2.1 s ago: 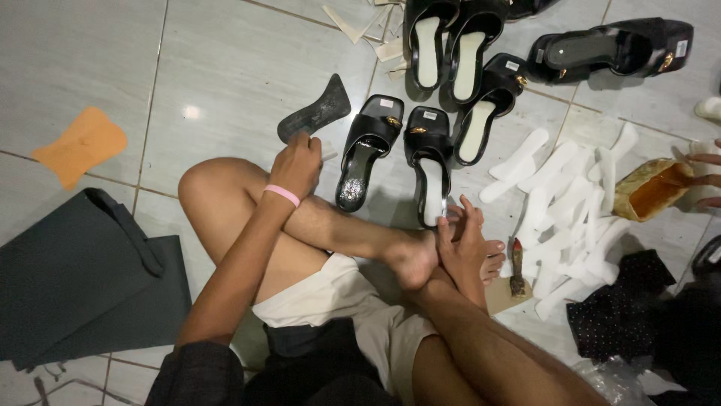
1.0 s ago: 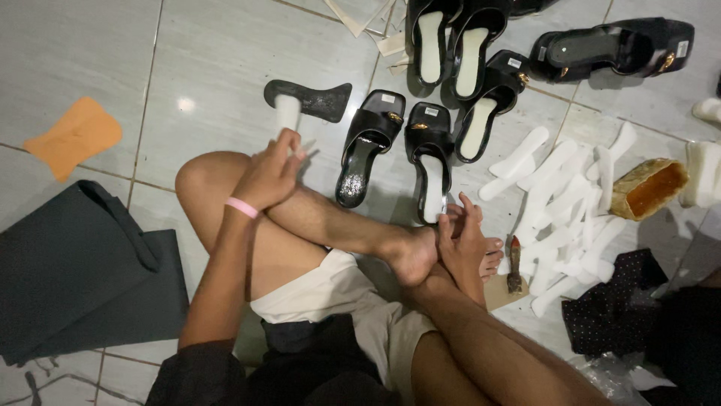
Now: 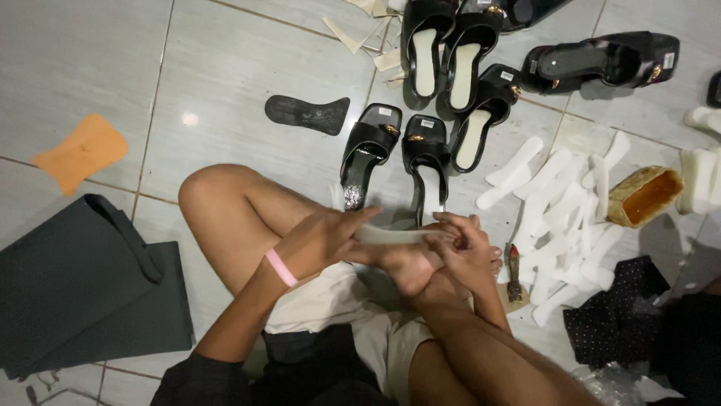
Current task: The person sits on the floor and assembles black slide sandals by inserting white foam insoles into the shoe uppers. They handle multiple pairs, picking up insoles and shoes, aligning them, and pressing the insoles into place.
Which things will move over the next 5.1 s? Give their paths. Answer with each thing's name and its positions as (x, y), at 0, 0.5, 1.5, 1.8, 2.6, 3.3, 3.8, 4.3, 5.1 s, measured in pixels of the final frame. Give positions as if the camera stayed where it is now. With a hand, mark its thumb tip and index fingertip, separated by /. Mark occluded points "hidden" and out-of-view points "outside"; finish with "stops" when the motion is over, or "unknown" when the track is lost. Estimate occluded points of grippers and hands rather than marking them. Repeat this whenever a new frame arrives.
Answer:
black slide sandal with gold buckle: (367, 156) (367, 156) (367, 156) (375, 170) (384, 170) stops
white foam insole: (389, 235) (462, 210) (457, 204) (435, 203) (395, 194) stops
white foam insole: (336, 200) (334, 208) (263, 121) stops
left hand: (359, 247)/(376, 201) (341, 230)/(317, 175) (356, 174)/(341, 150) (376, 185)/(368, 165) (397, 201)/(392, 202) (393, 205)/(386, 206) (392, 205)/(386, 207) (392, 206)/(380, 202) (390, 207)/(389, 191)
right hand: (435, 238)/(439, 215) (485, 224)/(494, 204) (454, 226)/(458, 209) (437, 229)/(456, 197) (430, 214)/(446, 177) (411, 226)/(432, 189) (409, 229)/(429, 190) (408, 229)/(413, 202) (407, 229)/(406, 207)

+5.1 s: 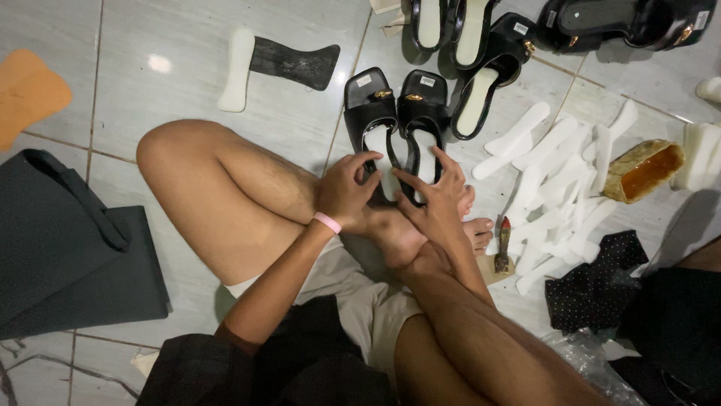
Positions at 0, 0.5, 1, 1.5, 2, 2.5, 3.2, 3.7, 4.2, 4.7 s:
black slide sandal with gold buckle: (373, 133) (373, 133) (373, 133) (373, 133) (377, 134) (382, 136) (399, 150) (404, 145) (378, 140) (369, 132)
white foam insole: (382, 161) (382, 162) (381, 162) (382, 163) (384, 163) (385, 168) (391, 184) (394, 180) (372, 172) (368, 160)
left hand: (380, 174)/(379, 156) (380, 174)/(380, 156) (381, 172)/(382, 156) (379, 155)/(345, 135) (381, 131)/(351, 125) (392, 139)/(373, 120) (400, 152)/(394, 143) (399, 169)/(395, 145) (380, 145)/(377, 142) (375, 130)/(366, 125)
right hand: (396, 198)/(397, 175) (398, 198)/(399, 172) (396, 198)/(392, 176) (397, 197)/(407, 159) (396, 199)/(432, 151) (393, 202)/(427, 152) (389, 210)/(403, 193) (387, 215)/(406, 193) (416, 189)/(423, 166) (392, 198)/(453, 153)

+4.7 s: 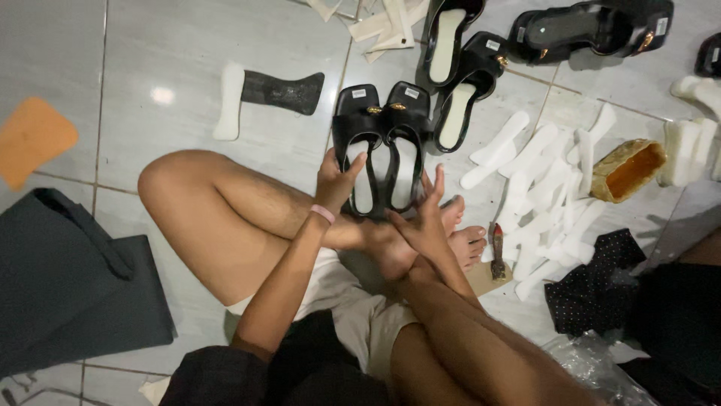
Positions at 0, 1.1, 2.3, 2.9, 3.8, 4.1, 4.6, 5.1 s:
black slide sandal with gold buckle: (359, 150) (322, 118) (336, 113) stops
black slide sandal with gold buckle: (593, 28) (593, 28) (421, 196) (429, 197) (457, 186) (466, 184) (473, 182) (483, 187)
white foam insole: (360, 176) (322, 144) (337, 141) stops
left hand: (366, 148)/(357, 143) (319, 148)/(308, 133) (401, 198)/(407, 200) (393, 174)/(440, 207) (400, 171)/(448, 191) (400, 170)/(445, 178) (395, 173)/(447, 170) (403, 180)/(457, 177)
right hand: (387, 211)/(442, 164) (548, 12)/(611, 37) (596, 219)/(602, 201) (609, 179)/(597, 170) outside (624, 284)/(595, 208) (483, 240)/(441, 212) (481, 221)/(456, 199)

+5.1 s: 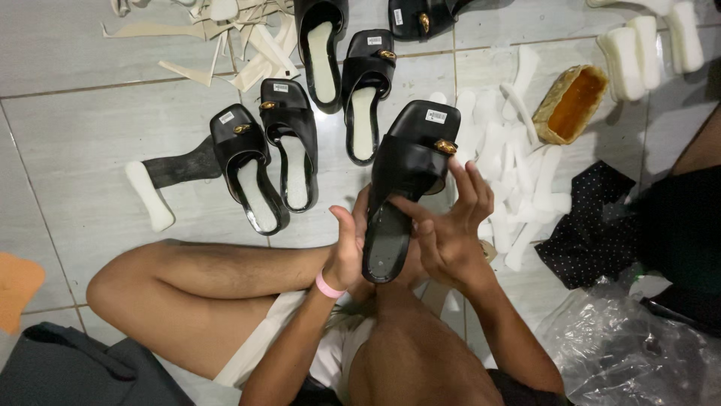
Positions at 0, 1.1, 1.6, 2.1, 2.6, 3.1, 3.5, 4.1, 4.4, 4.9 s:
left hand: (328, 210)/(393, 179) (321, 202)/(392, 178) (320, 201)/(389, 177) (319, 202)/(389, 176) (319, 195)/(388, 171) (317, 195)/(384, 170) (320, 199)/(383, 168) (323, 202)/(385, 165) (321, 202)/(387, 171) (322, 203)/(388, 174)
right hand: (424, 218)/(399, 200) (416, 202)/(401, 180) (415, 206)/(400, 186) (411, 231)/(385, 209) (398, 260)/(375, 232) (388, 271)/(366, 244) (411, 209)/(394, 186) (411, 217)/(394, 193) (390, 261)/(371, 237) (417, 202)/(403, 184)

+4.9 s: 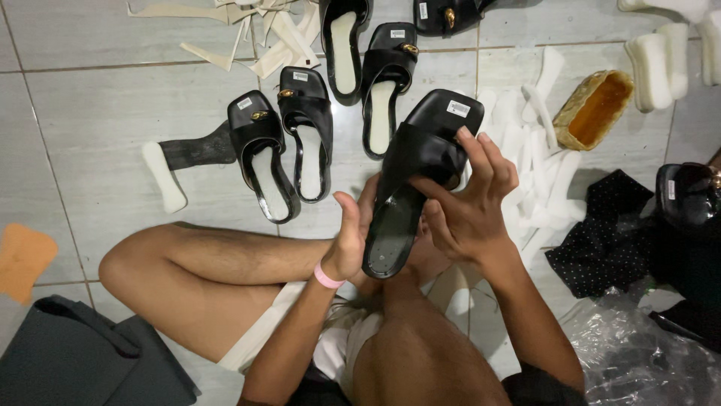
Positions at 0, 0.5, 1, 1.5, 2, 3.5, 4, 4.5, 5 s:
left hand: (335, 194)/(402, 170) (339, 197)/(404, 168) (326, 193)/(398, 163) (320, 194)/(395, 160) (319, 194)/(396, 159) (320, 197)/(400, 160) (322, 194)/(405, 165) (327, 192)/(407, 156) (330, 195)/(411, 165)
right hand: (430, 200)/(417, 180) (409, 245)/(388, 219) (401, 246)/(382, 222) (407, 252)/(386, 226) (396, 265)/(380, 245) (404, 266)/(385, 248) (400, 280)/(386, 265) (406, 258)/(388, 242) (406, 274)/(389, 260)

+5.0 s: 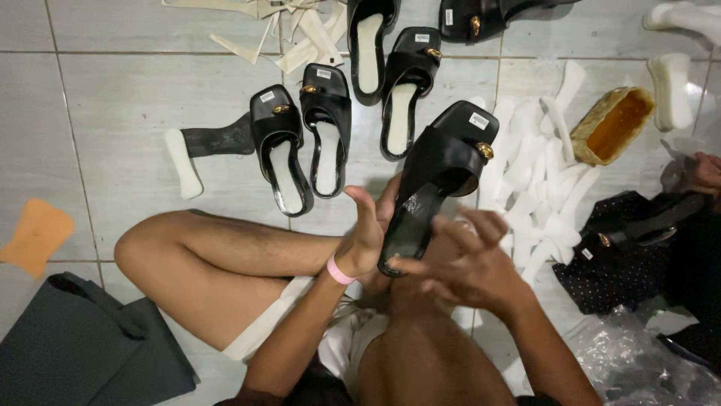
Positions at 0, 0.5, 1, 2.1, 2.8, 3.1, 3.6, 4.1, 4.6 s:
black slide sandal with gold buckle: (434, 186) (435, 189) (434, 187) (440, 188) (436, 196) (440, 240) (412, 198) (401, 234) (418, 235)
left hand: (346, 190)/(426, 168) (343, 192)/(424, 169) (344, 198)/(422, 165) (334, 194)/(423, 163) (333, 192)/(427, 170) (355, 177)/(433, 213) (302, 157)/(352, 119) (375, 183)/(402, 146) (415, 190)/(431, 155)
right hand: (413, 277)/(398, 261) (412, 264)/(397, 249) (417, 251)/(406, 240) (405, 285)/(391, 263) (445, 232)/(435, 205) (588, 208)/(581, 154) (475, 232)/(485, 203) (601, 173)/(600, 152) (614, 145)/(597, 139)

